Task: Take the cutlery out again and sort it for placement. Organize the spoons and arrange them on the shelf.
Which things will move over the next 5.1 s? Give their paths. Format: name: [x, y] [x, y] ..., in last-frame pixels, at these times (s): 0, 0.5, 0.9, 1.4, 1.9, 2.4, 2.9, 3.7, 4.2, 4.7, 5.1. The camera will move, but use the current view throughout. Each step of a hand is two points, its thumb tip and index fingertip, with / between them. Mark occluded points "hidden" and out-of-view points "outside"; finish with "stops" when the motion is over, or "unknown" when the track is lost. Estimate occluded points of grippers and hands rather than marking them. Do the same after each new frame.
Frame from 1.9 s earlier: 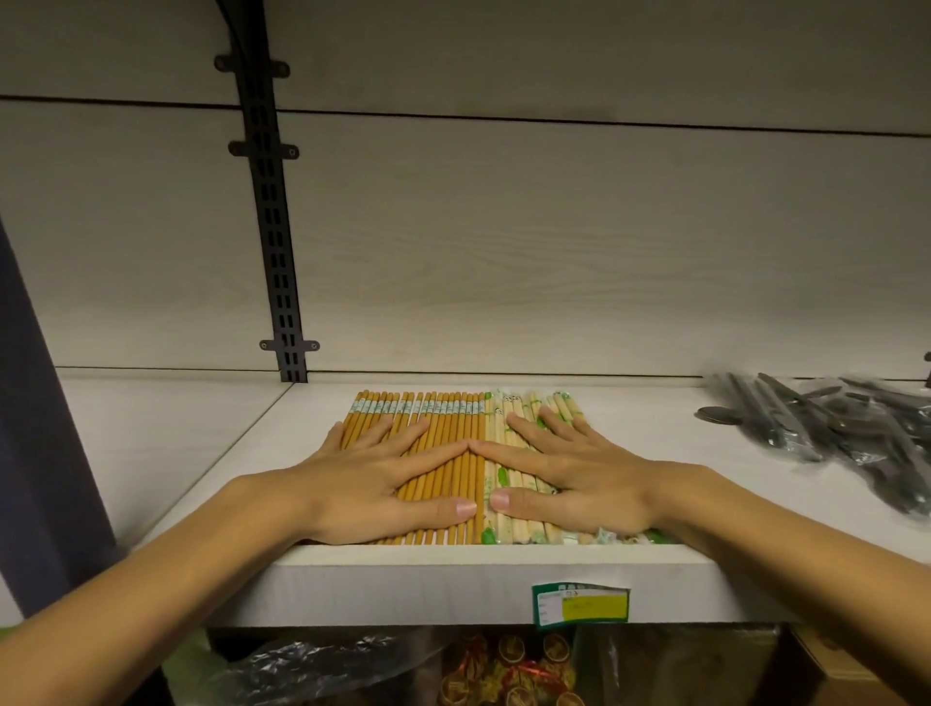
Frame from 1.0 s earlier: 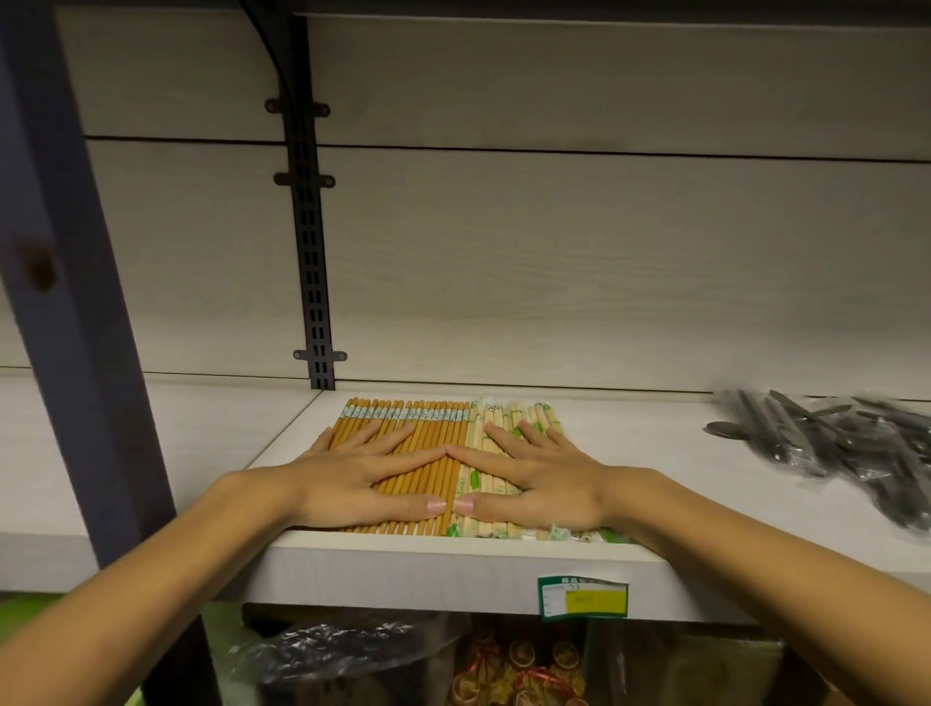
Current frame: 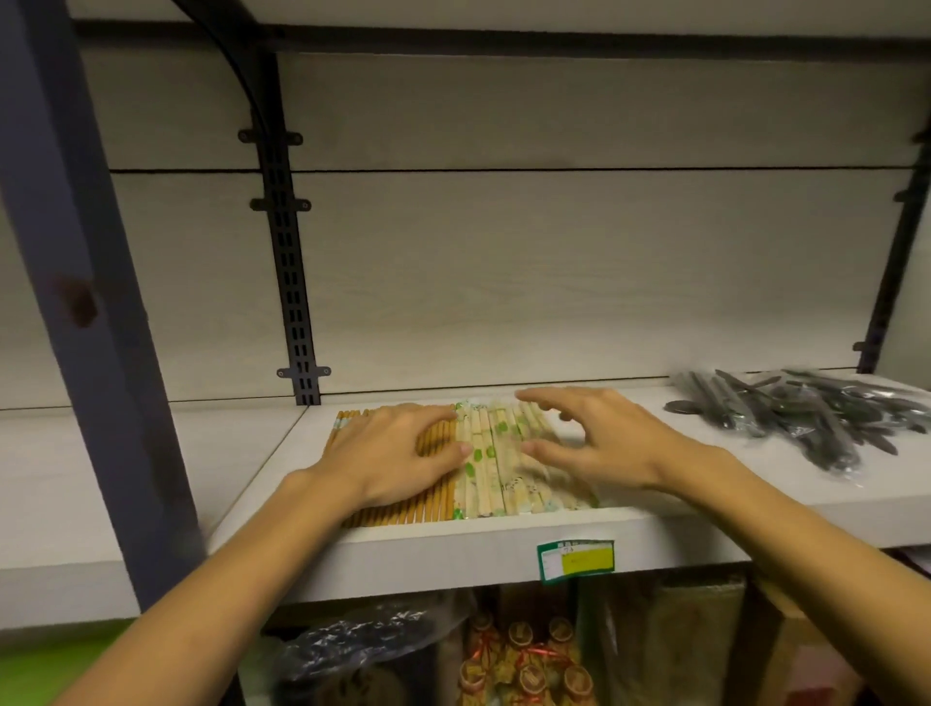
metal spoon: hidden hidden hidden hidden hidden hidden [793, 378] [791, 329] [811, 316] [744, 328] [767, 331]
metal spoon: hidden hidden hidden hidden hidden hidden hidden [766, 406] [768, 347] [684, 329] [751, 335]
pile of plastic-wrapped gray spoons: [797, 410] [797, 410] [823, 417] [854, 412] [835, 420] [819, 421] [840, 418] [865, 416] stops
left hand: [474, 441]/[461, 403] [673, 431]/[649, 409] [798, 434]/[745, 399] [850, 417]/[807, 389] [768, 402]/[754, 393] [707, 397]/[733, 389] [759, 406]/[743, 379] [766, 402]/[760, 412] [779, 340]/[758, 330] [687, 330]/[673, 330] [736, 321]/[737, 333]
right hand: [519, 439]/[510, 385] [896, 432]/[902, 382] [896, 437]/[866, 376] [886, 418]/[852, 391] [801, 350]/[784, 349] [782, 382]/[763, 390] [814, 370]/[795, 365] [836, 337]/[817, 329] [821, 336]/[825, 333] [734, 346]/[740, 345] [733, 344]/[736, 339]

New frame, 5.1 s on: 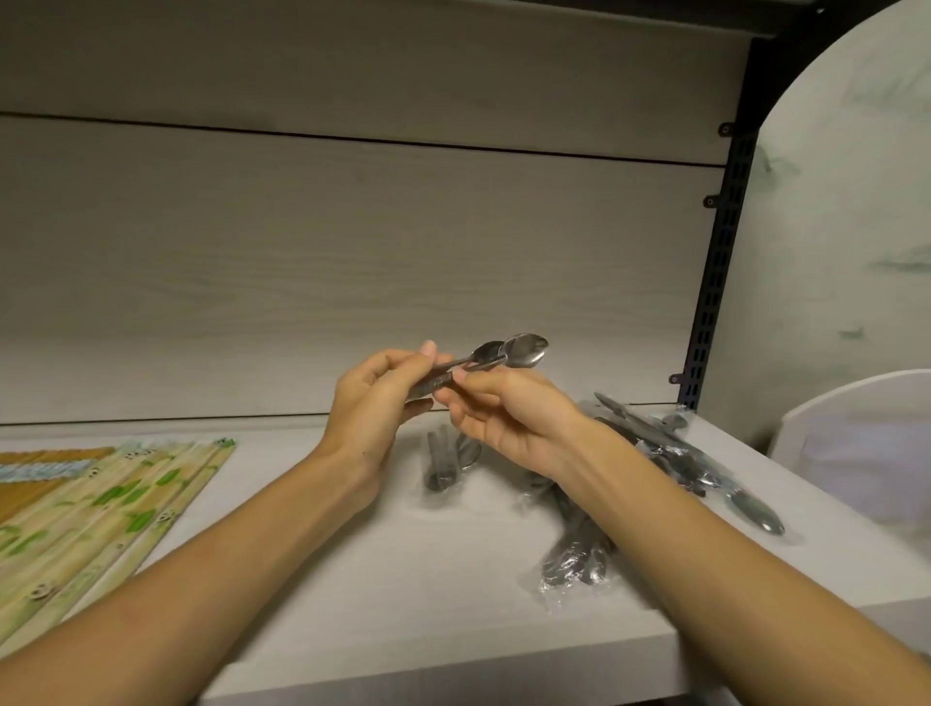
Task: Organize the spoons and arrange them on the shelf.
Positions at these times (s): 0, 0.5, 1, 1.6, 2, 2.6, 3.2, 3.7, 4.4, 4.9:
metal spoon: [487, 362] [479, 363] [467, 378] hidden hidden hidden hidden hidden hidden hidden
metal spoon: [454, 368] [473, 366] [464, 373] hidden hidden hidden hidden hidden hidden hidden
stack of metal spoons: hidden hidden hidden [475, 385] [419, 372] [432, 382] [443, 380] [476, 394] [441, 364] [436, 385]
metal spoon: hidden hidden hidden hidden hidden [524, 420] [540, 371] [480, 400] hidden hidden
left hand: [433, 349]/[438, 365] [441, 390]/[448, 385] [443, 401]/[447, 405] [449, 428]/[450, 428] [406, 401]/[409, 405] [423, 410]/[423, 413] [441, 409]/[435, 410] [466, 408]/[473, 410] [424, 394]/[436, 402] [417, 414]/[432, 412]
right hand: [447, 378]/[444, 372] [456, 381]/[458, 357] [464, 362]/[464, 363] [502, 346]/[486, 360] [529, 389]/[530, 382] [524, 413]/[525, 420] [544, 328]/[533, 341] [478, 368]/[476, 371] [511, 359]/[517, 355] [531, 422]/[520, 418]

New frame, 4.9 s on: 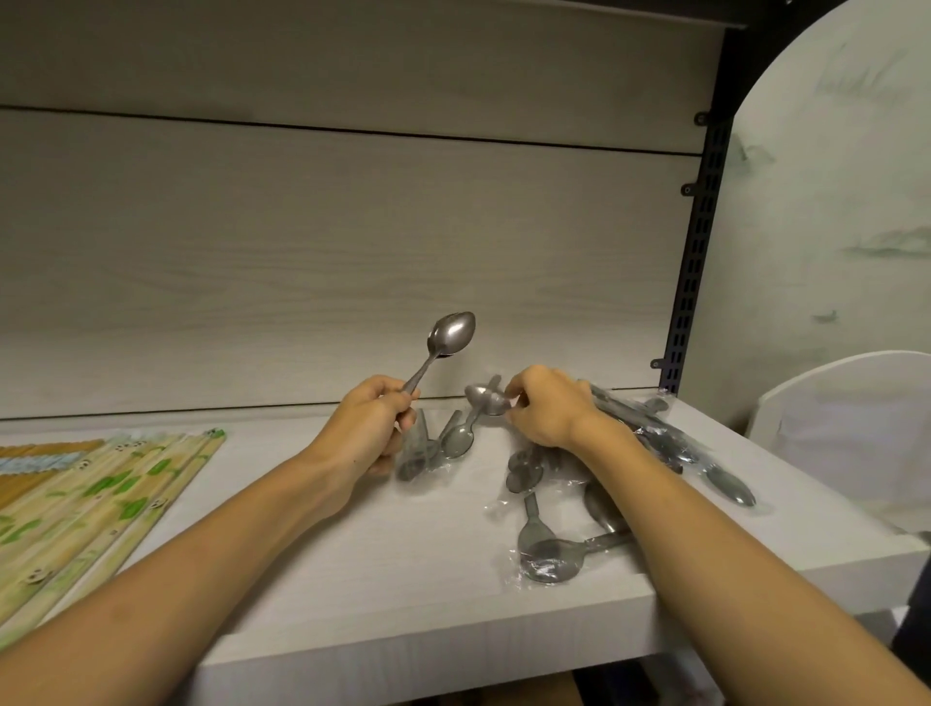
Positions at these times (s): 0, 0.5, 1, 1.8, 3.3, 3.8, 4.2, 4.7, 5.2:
stack of metal spoons: [422, 371] [410, 366] [430, 364] [469, 380] [443, 391] [504, 385] [518, 398] [478, 368] [471, 378]
metal spoon: [516, 406] [532, 324] [483, 371] hidden hidden hidden hidden hidden hidden
metal spoon: hidden hidden hidden hidden [651, 369] [527, 394] hidden hidden hidden
left hand: [403, 399]/[418, 398] [413, 404]/[419, 388] [420, 408]/[435, 388] [447, 399]/[470, 408] [421, 407]/[435, 405] [471, 415]/[497, 406] [489, 420]/[504, 434] [456, 400]/[479, 399] [470, 411]/[480, 405]
right hand: [515, 406]/[505, 403] [540, 302]/[544, 308] [503, 329]/[499, 330] [493, 347]/[510, 326] [685, 349]/[686, 362] [558, 352]/[556, 352] [537, 355]/[565, 323] [636, 425]/[634, 421] [638, 434]/[628, 413]

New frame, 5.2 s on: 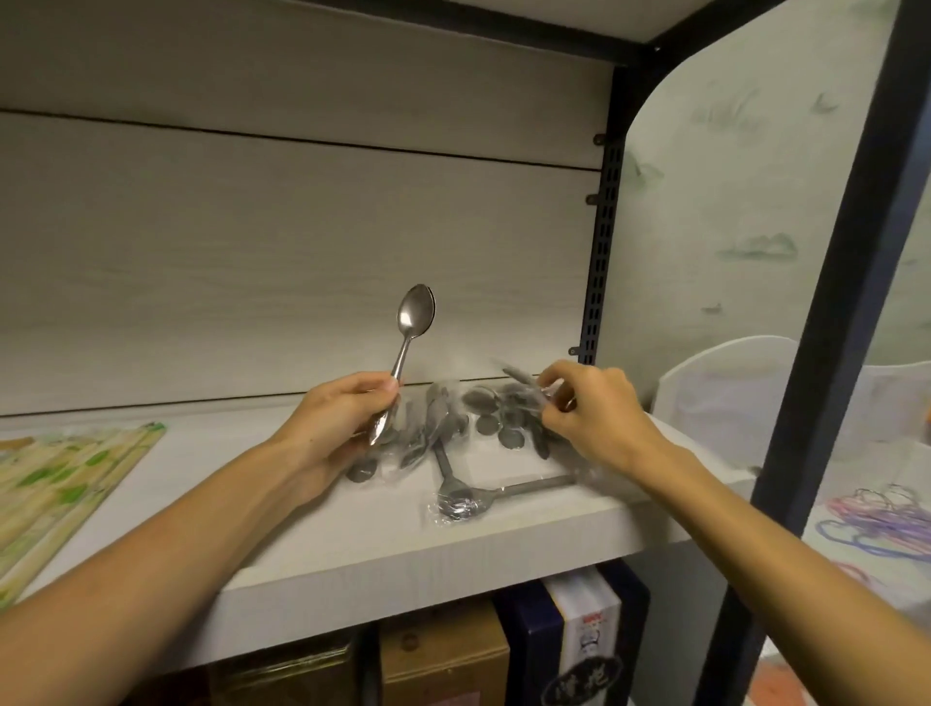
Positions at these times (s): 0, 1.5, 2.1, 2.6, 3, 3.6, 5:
stack of metal spoons: [400, 361] [411, 362] [438, 386] [447, 401] [440, 396] [409, 389] [402, 391]
metal spoon: [560, 405] [422, 367] [459, 385] [448, 405] hidden hidden hidden
left hand: [400, 390]/[409, 385] [417, 386]/[424, 386] [424, 415]/[429, 401] [427, 410]/[441, 418] [410, 414]/[431, 414] [383, 403]/[405, 420] [400, 401]/[411, 405]
right hand: [544, 405]/[537, 388] [400, 407]/[414, 402] [410, 405]/[454, 398] [498, 369]/[499, 357] [491, 363]/[490, 340] [559, 353]/[550, 342] [508, 439]/[521, 441]

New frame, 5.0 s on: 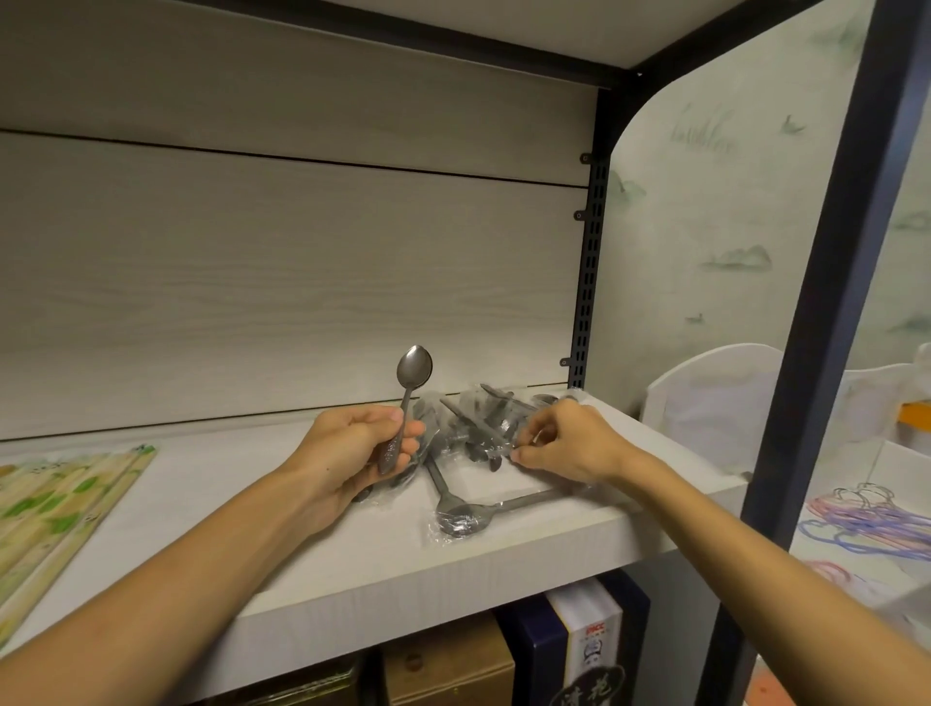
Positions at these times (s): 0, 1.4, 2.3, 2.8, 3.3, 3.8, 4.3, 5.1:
stack of metal spoons: [403, 408] [440, 406] [417, 390] [405, 391] [362, 390] [357, 389] [367, 395] [372, 401]
metal spoon: [521, 448] [443, 416] hidden hidden hidden hidden hidden hidden
pile of plastic-wrapped gray spoons: [480, 440] [480, 440] [480, 440] [480, 440] [459, 441] [452, 442] [454, 435] [450, 457]
left hand: [401, 417]/[413, 421] [429, 426]/[445, 422] [410, 416]/[419, 411] [402, 408]/[413, 407] [355, 411]/[367, 398] [350, 410]/[360, 399] [362, 409]/[371, 406] [365, 414]/[381, 415]
right hand: [508, 453]/[521, 455] [489, 345]/[483, 349] [592, 390]/[585, 382] [579, 445]/[579, 444] [533, 401]/[533, 410] [474, 428]/[471, 391] [479, 394]/[478, 396] [465, 438]/[499, 438]

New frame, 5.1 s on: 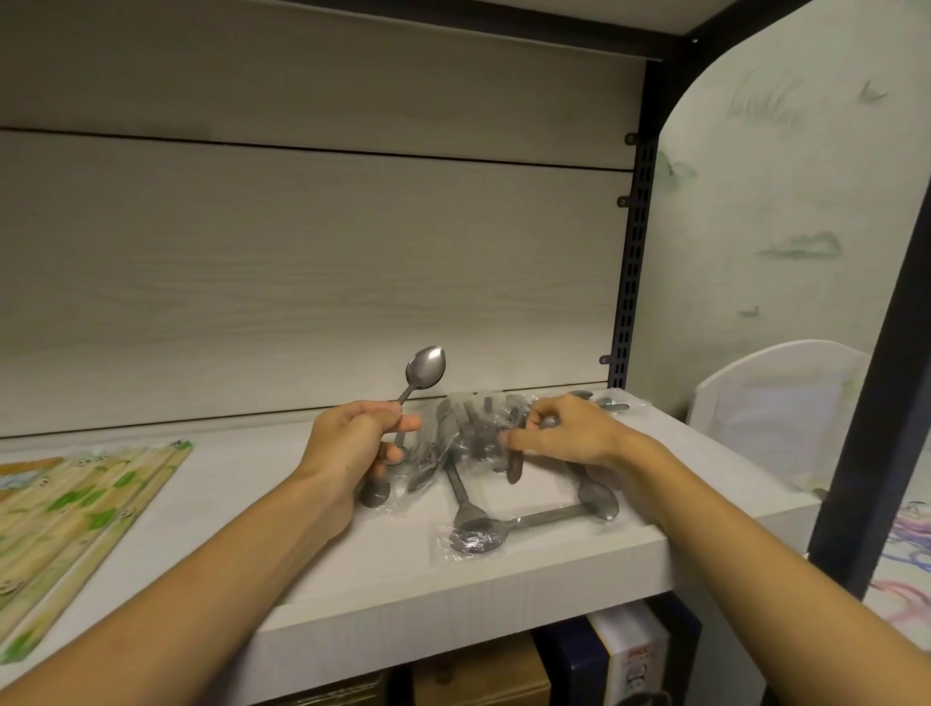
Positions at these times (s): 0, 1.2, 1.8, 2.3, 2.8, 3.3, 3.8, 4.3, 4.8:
stack of metal spoons: [402, 400] [408, 389] [415, 383] [434, 397] [443, 398] [442, 407] [448, 403] [432, 397] [238, 437]
metal spoon: [518, 448] [494, 371] [417, 383] [434, 395] [451, 392] [449, 413] hidden hidden hidden
left hand: [394, 414]/[411, 416] [412, 406]/[422, 403] [421, 392]/[428, 393] [434, 423]/[440, 413] [436, 422]/[440, 409] [448, 415]/[463, 422] [444, 418]/[453, 415] [429, 417]/[437, 424] [215, 450]/[225, 467]
right hand: [499, 441]/[535, 442] [507, 387]/[502, 406] [411, 398]/[418, 404] [420, 411]/[455, 422] [517, 320]/[473, 357] [473, 375]/[479, 344] [468, 368]/[475, 327] [465, 351]/[458, 318] [466, 360]/[453, 349]

